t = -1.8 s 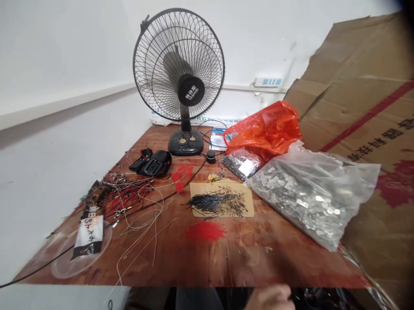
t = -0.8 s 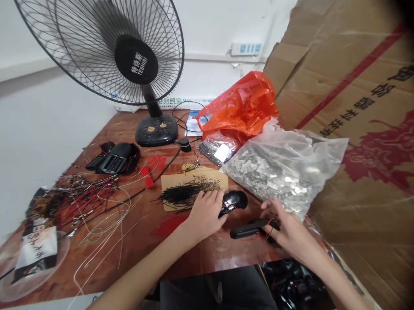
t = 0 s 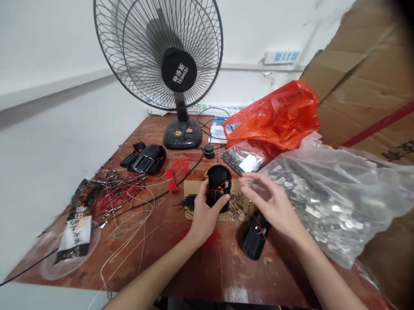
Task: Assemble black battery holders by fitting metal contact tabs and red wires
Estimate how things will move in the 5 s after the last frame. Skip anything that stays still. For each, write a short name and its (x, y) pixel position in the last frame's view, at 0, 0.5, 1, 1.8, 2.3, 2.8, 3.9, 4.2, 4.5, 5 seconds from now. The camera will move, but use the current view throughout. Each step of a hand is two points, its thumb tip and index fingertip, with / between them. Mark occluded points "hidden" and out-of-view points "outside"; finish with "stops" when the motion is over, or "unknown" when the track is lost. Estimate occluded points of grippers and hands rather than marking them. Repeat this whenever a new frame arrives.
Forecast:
black battery holder with red wire: (219, 188) (231, 189) (231, 192) (230, 194) stops
left hand: (228, 195)/(217, 180) (224, 195)/(221, 182) (228, 201)/(224, 180) (225, 200)/(222, 180) (222, 195)/(219, 178) (224, 194)/(223, 181) (224, 194)/(223, 180) (220, 191)/(223, 181) (224, 194)/(225, 183) (227, 195)/(226, 184)
right hand: (244, 192)/(241, 182) (238, 188)/(236, 183) (236, 196)/(235, 180) (234, 197)/(232, 196) (232, 201)/(229, 184) (230, 201)/(228, 186) (232, 200)/(226, 182) (232, 198)/(227, 181) (233, 197)/(227, 182) (232, 197)/(229, 188)

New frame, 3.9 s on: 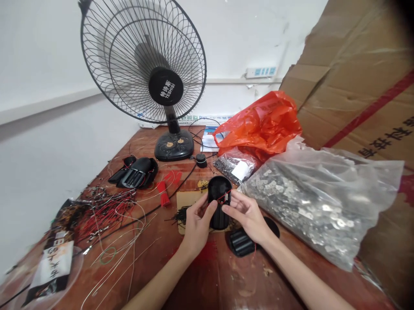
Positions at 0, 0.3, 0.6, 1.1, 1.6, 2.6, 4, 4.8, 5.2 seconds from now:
left hand: (216, 203)/(215, 189) (212, 200)/(215, 190) (216, 202)/(217, 191) (220, 204)/(219, 192) (220, 204)/(219, 192) (219, 203)/(217, 191) (226, 211)/(227, 198) (228, 216)/(231, 199) (233, 220)/(232, 200)
right hand: (223, 209)/(217, 190) (224, 207)/(219, 189) (225, 205)/(219, 190) (224, 205)/(221, 196) (225, 204)/(225, 201) (225, 207)/(226, 187) (229, 199)/(220, 186) (230, 204)/(222, 188) (230, 200)/(219, 190)

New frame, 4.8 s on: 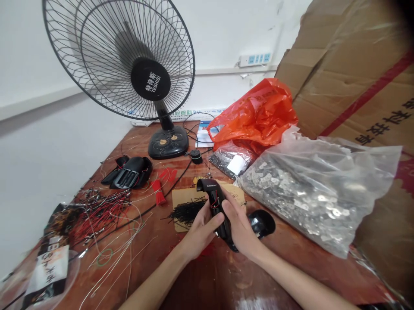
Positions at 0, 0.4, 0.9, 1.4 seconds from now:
left hand: (222, 214)/(225, 196) (227, 218)/(226, 197) (230, 224)/(226, 202) (216, 220)/(217, 213)

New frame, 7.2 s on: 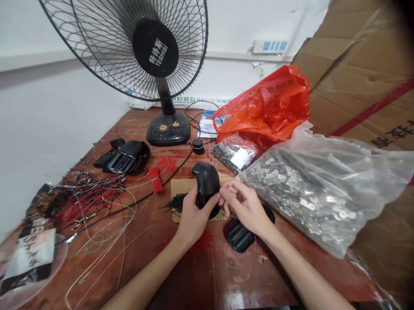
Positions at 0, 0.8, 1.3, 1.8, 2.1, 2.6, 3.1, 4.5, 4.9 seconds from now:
black battery holder with red wire: (208, 187) (204, 190) (205, 190) (207, 192) (206, 188) (221, 193) (228, 190) (224, 186) (213, 186)
left hand: (219, 194)/(215, 193) (215, 192)/(211, 191) (214, 192)/(210, 186) (215, 192)/(212, 188) (214, 191)/(211, 187) (199, 201)/(210, 198) (226, 203)/(216, 178) (216, 189)/(209, 175) (203, 181)/(201, 180)
right hand: (223, 192)/(222, 194) (323, 145)/(318, 148) (336, 138)/(329, 138) unknown

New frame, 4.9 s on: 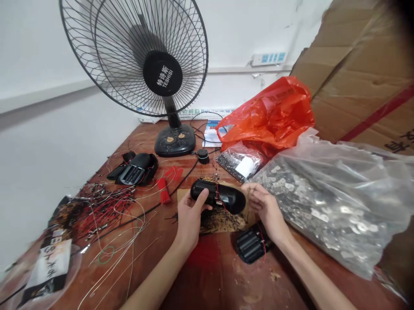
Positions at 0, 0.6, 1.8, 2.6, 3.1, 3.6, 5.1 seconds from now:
black battery holder with red wire: (218, 196) (212, 219) (219, 236) (229, 230) (229, 232) stops
small metal contact tab: hidden hidden (242, 191) (242, 191) (231, 200) (231, 204) hidden
left hand: (208, 192)/(207, 191) (208, 192)/(214, 192) (223, 204)/(240, 203) (224, 211)/(233, 203) (224, 213)/(231, 199) (224, 205)/(233, 207) (226, 202)/(233, 206)

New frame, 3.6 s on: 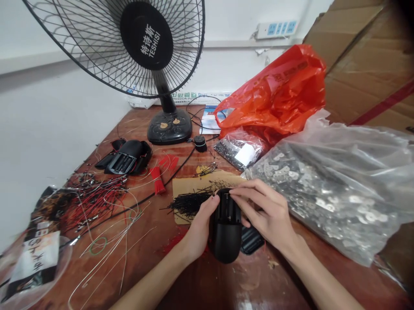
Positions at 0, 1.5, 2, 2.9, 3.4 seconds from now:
left hand: (222, 196)/(232, 197) (223, 192)/(231, 196) (221, 193)/(229, 193) (220, 198)/(223, 199) (218, 194)/(226, 197)
right hand: (238, 201)/(231, 195) (235, 197)/(226, 185) (230, 195)/(218, 189) stops

